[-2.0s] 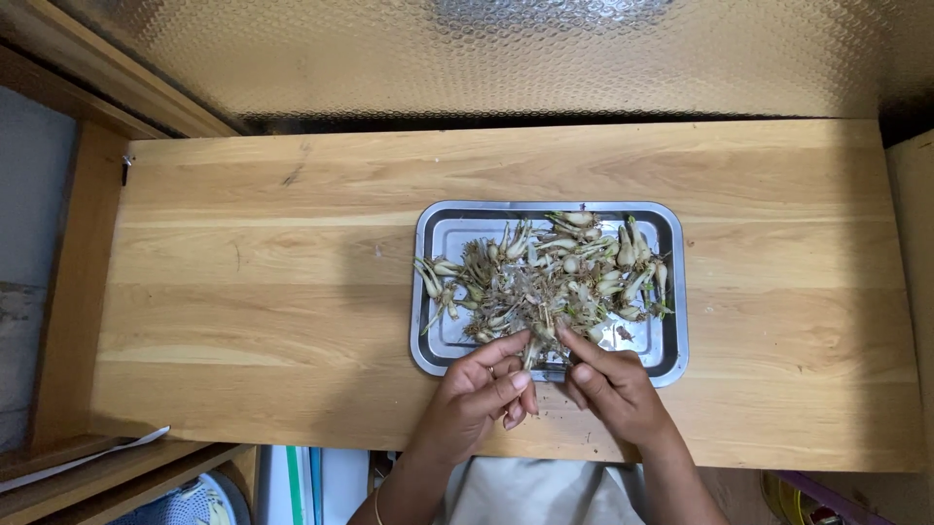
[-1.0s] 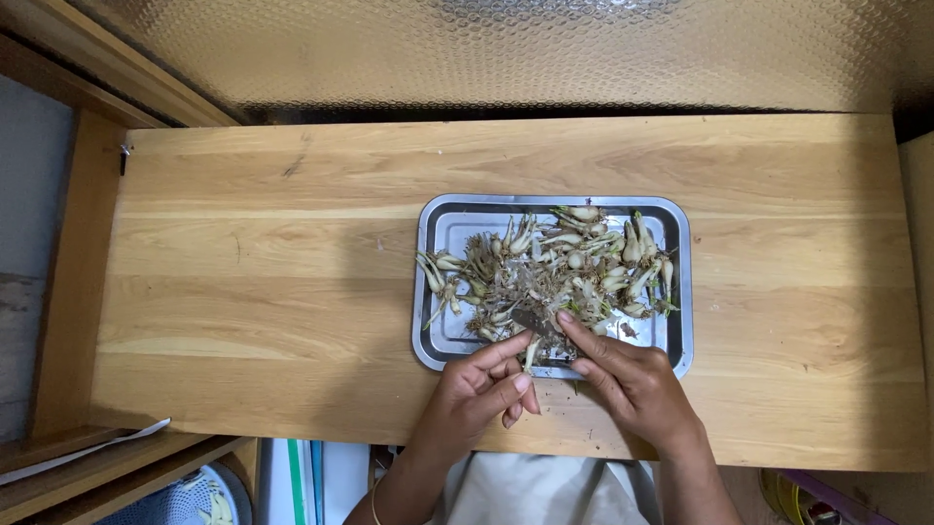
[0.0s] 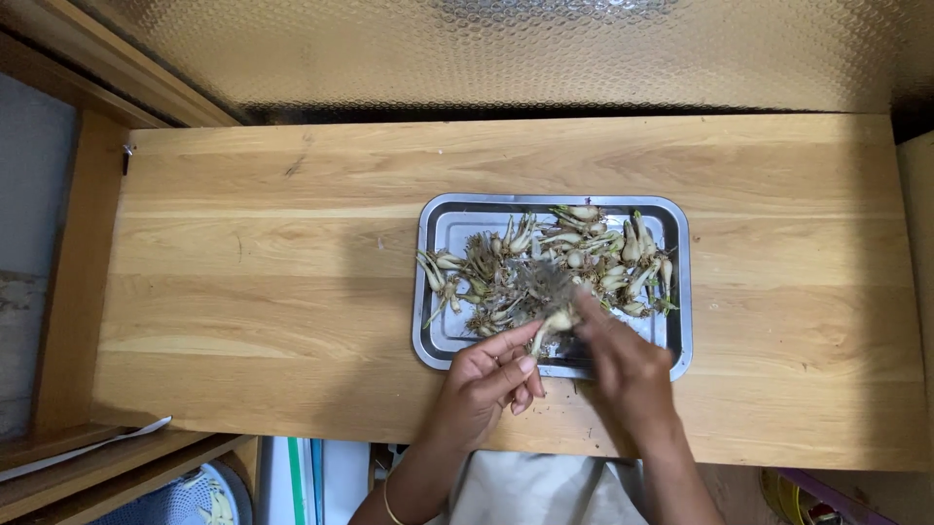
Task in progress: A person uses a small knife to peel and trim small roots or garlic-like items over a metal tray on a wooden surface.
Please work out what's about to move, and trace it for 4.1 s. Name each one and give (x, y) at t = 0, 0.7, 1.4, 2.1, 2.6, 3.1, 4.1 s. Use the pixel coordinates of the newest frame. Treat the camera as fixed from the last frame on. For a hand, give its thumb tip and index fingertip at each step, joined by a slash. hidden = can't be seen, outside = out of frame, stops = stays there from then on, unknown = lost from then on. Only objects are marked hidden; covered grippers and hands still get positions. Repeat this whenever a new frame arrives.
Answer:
small knife with yellow handle: (581, 330) (606, 334) (576, 355) (592, 353) (579, 348) (586, 345) (605, 330)
right hand: (586, 335)/(585, 299) (609, 353)/(606, 313) (585, 366)/(569, 318) (600, 356)/(589, 303) (583, 354)/(566, 303) (586, 352)/(572, 307) (606, 336)/(607, 292)

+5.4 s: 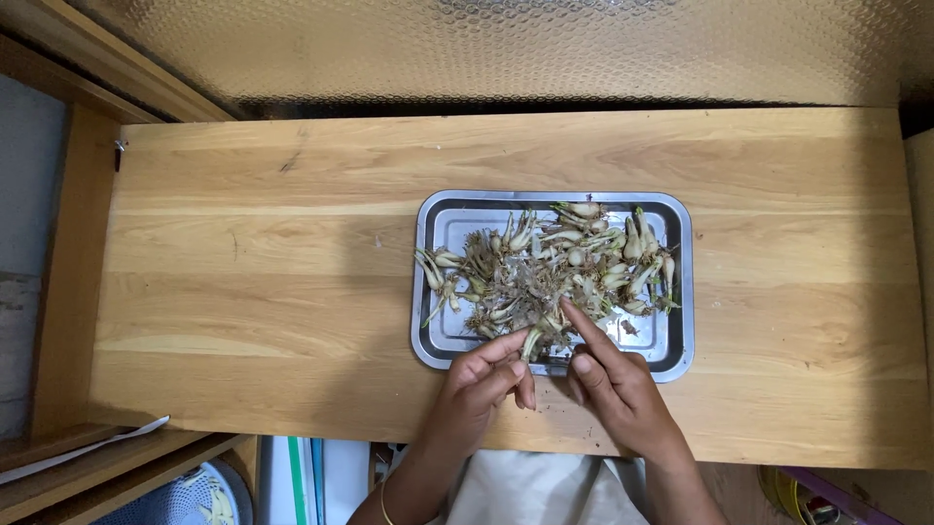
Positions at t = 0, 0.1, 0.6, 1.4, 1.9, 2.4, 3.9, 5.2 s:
small knife with yellow handle: (575, 347) (561, 368) (554, 367) (600, 339) (570, 326) (602, 348) (609, 337) (570, 372)
left hand: (521, 366)/(530, 325) (521, 362)/(538, 326) (522, 364)/(535, 322) (522, 362)/(532, 321) (528, 364)/(536, 322) (525, 370)/(543, 334) (527, 369)/(542, 323) (531, 383)/(551, 347)
right hand: (576, 362)/(568, 300) (563, 379)/(570, 304) (553, 387)/(557, 319) (599, 339)/(599, 281) (565, 348)/(563, 302) (612, 342)/(571, 323) (610, 334)/(605, 315) (565, 397)/(548, 352)

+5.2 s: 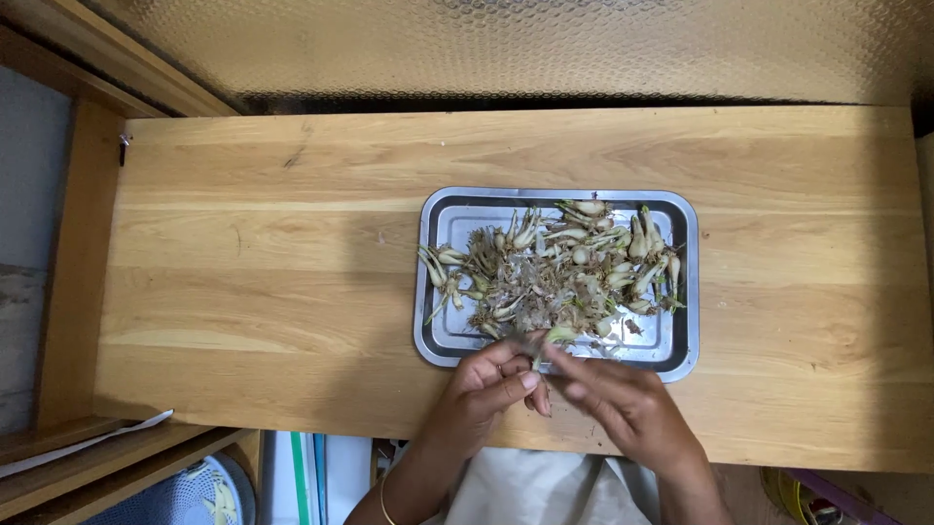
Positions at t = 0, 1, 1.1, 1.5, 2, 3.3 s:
small garlic-like bulb with pale green stem: (550, 341) (557, 350) (554, 355) (555, 342) (551, 339) (530, 337)
right hand: (570, 396)/(553, 350) (578, 403)/(571, 321) (595, 384)/(573, 338) (580, 393)/(578, 313) (575, 400)/(574, 314) (534, 392)/(553, 305)

